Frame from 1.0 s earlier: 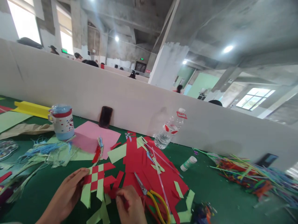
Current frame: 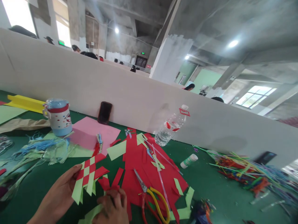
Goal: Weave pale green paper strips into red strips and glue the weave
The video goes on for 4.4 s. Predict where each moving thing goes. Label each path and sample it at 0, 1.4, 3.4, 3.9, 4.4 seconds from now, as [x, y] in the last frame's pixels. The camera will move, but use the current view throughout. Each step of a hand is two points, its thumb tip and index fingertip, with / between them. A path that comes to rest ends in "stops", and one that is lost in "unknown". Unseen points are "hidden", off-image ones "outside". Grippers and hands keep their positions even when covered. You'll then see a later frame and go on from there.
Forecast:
red and pale green paper weave: [87, 172] [100, 181] outside hidden hidden
blue hot glue gun: [201, 212] [201, 212] [201, 212] outside outside
left hand: [84, 170]/[85, 167] [96, 173]/[92, 176] outside unknown
right hand: [89, 219]/[95, 217] [112, 191]/[108, 183] outside outside/[206, 220] outside

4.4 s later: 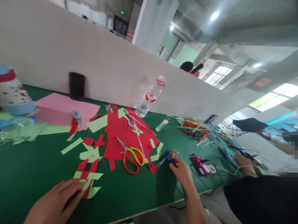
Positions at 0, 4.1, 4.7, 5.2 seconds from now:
blue hot glue gun: [171, 159] [146, 173] [173, 158] [178, 157]
right hand: [172, 163]/[172, 159] [151, 178]/[149, 178] [172, 159]/[176, 157] [175, 159]/[179, 156]

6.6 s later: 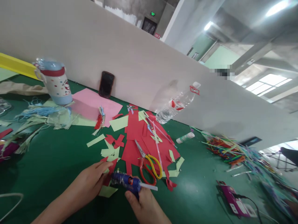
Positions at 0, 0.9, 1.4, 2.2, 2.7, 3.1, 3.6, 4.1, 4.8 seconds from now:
red and pale green paper weave: [107, 178] [107, 178] [108, 177] [102, 181] [99, 203] [113, 197] [110, 173] [117, 153] [119, 134]
blue hot glue gun: [127, 182] [158, 176] [198, 177] [196, 182] stops
left hand: [105, 171]/[114, 163] [102, 179]/[113, 172] [103, 187]/[113, 182] [90, 207]/[100, 183] [80, 221]/[94, 204] outside/[98, 183] [108, 168]/[108, 173] [86, 155]/[89, 154] [89, 163]/[81, 173]
right hand: [127, 192]/[127, 179] [157, 181]/[152, 188] [195, 178]/[199, 175] [102, 212]/[106, 179] [109, 212]/[101, 204] [118, 202]/[114, 198] [120, 173]/[111, 169] [124, 154]/[121, 150] [124, 135]/[123, 134]

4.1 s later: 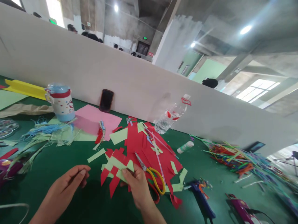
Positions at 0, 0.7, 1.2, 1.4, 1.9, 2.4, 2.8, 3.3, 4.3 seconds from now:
red and pale green paper weave: [116, 167] [117, 147] [115, 152] [116, 154] [103, 170] [115, 161] [98, 167] [104, 166] [97, 197]
left hand: [86, 170]/[88, 170] [89, 179]/[81, 190] [84, 171]/[84, 171] [85, 167]/[74, 182] [102, 164]/[92, 146] [90, 158]/[87, 147] [96, 164]/[86, 150] [101, 164]/[90, 148] [82, 223]/[89, 204]
right hand: [123, 167]/[120, 163] [122, 148]/[122, 147] [120, 152]/[119, 150] [121, 154]/[119, 151] [110, 171]/[105, 164] [117, 165]/[114, 162] [124, 163]/[119, 158] [111, 164]/[112, 169] [127, 199]/[119, 190]

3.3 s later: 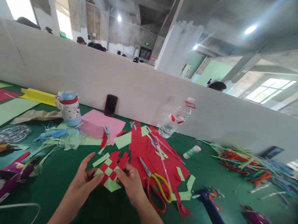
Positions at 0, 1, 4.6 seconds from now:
red and pale green paper weave: [109, 170] [102, 203] [92, 200]
left hand: [107, 169]/[96, 153] outside/[95, 210] [65, 190]/[77, 177]
right hand: [116, 169]/[117, 174] [133, 207]/[124, 197] [63, 168]/[72, 169]

